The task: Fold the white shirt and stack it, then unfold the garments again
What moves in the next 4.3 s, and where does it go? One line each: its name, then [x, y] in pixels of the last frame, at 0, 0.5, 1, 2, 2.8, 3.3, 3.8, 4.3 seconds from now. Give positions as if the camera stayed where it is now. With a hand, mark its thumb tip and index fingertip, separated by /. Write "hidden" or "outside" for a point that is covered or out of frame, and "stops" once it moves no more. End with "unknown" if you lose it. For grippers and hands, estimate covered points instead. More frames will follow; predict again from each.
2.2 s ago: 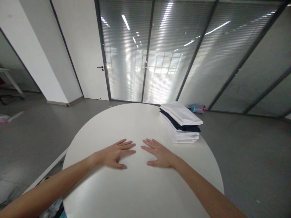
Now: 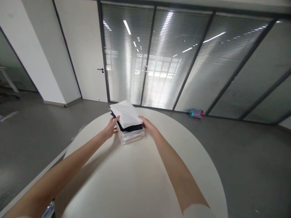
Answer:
white shirt: [126, 114] [108, 112] [106, 105] [148, 132] [148, 158] [146, 164] [124, 179] [126, 182]
navy shirt: [129, 127] [109, 126] [109, 120] stops
white shirt: [130, 133] [110, 132] [107, 132] stops
white shirt: [131, 137] [110, 136] [106, 137] stops
folded white garment: [132, 141] [109, 141] [104, 141] stops
left hand: [121, 116]/[118, 117] [97, 113]/[101, 117] [92, 108]/[93, 109] [123, 144]/[129, 138] [132, 153]/[136, 150] [124, 150]/[128, 141] [78, 158]/[86, 157] [127, 161]/[130, 160]
right hand: [138, 117]/[137, 120] [118, 114]/[121, 116] [117, 101]/[120, 101] [148, 142]/[146, 140] [167, 131]/[167, 128] [167, 135]/[163, 135] [186, 129]/[187, 130] [156, 150]/[149, 145]

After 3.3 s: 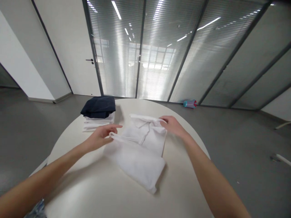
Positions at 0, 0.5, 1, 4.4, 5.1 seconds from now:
white shirt: [140, 150] [119, 166] [121, 169] [128, 174] [162, 214]
left hand: [116, 137]/[120, 129] [65, 149]/[75, 148] [121, 149]/[125, 149] unknown
right hand: [161, 122]/[157, 122] [179, 114]/[180, 115] [150, 137]/[143, 133] [173, 116]/[178, 105] unknown

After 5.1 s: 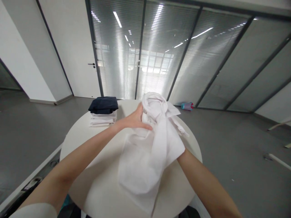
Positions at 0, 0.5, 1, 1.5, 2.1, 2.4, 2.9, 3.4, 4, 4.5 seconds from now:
white shirt: [152, 142] [143, 126] [144, 114] [142, 110] stops
navy shirt: [104, 105] [104, 105] [104, 105] [106, 104] [104, 104] [103, 95] [135, 130] [136, 139] [151, 138] [137, 145]
left hand: [151, 127]/[150, 102] [137, 108]/[132, 105] [141, 120]/[137, 123] [105, 114]/[105, 99] [94, 108]/[96, 101] [94, 94]/[94, 89] [124, 112]/[123, 106] [140, 128]/[136, 132] [141, 147]/[153, 149] [95, 158]/[103, 156]

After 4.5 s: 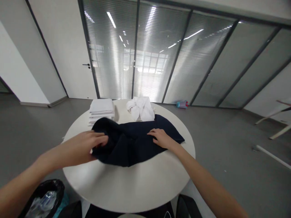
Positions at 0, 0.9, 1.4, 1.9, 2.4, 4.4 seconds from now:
navy shirt: [135, 139] [129, 153] [128, 150] [143, 110] [137, 116] [145, 111]
left hand: [97, 153]/[104, 150] [137, 128]/[138, 129] [144, 130]/[142, 127] [135, 122]/[134, 116] [131, 110]/[122, 111] [98, 113]/[101, 106]
right hand: [154, 139]/[147, 135] [148, 144]/[142, 143] [147, 132]/[145, 132] [159, 101]/[159, 99] [170, 88]/[169, 83] [146, 122]/[149, 110]

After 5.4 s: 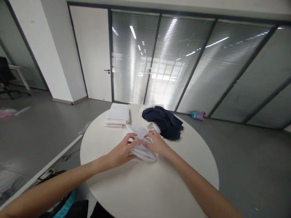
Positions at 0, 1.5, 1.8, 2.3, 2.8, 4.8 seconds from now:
white shirt: [142, 144] [148, 159] [145, 161] [142, 156] [143, 159] [156, 142]
left hand: [134, 153]/[144, 141] [100, 167]/[110, 160] [144, 161]/[150, 155] [133, 126]/[134, 127] [147, 142]/[151, 141] [159, 141]/[150, 119]
right hand: [141, 142]/[143, 138] [211, 134]/[210, 128] [168, 154]/[163, 156] [165, 153]/[159, 147] [165, 145]/[158, 142] [154, 149]/[153, 135]

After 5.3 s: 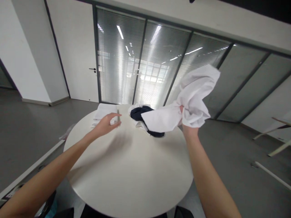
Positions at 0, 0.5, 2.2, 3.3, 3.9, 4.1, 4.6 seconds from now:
white shirt: [147, 122] [150, 114] [155, 118] stops
white shirt: [105, 112] [105, 112] [116, 126] [142, 126] [151, 163] [139, 172] [133, 171]
left hand: [121, 122]/[122, 116] [104, 121]/[104, 116] unknown

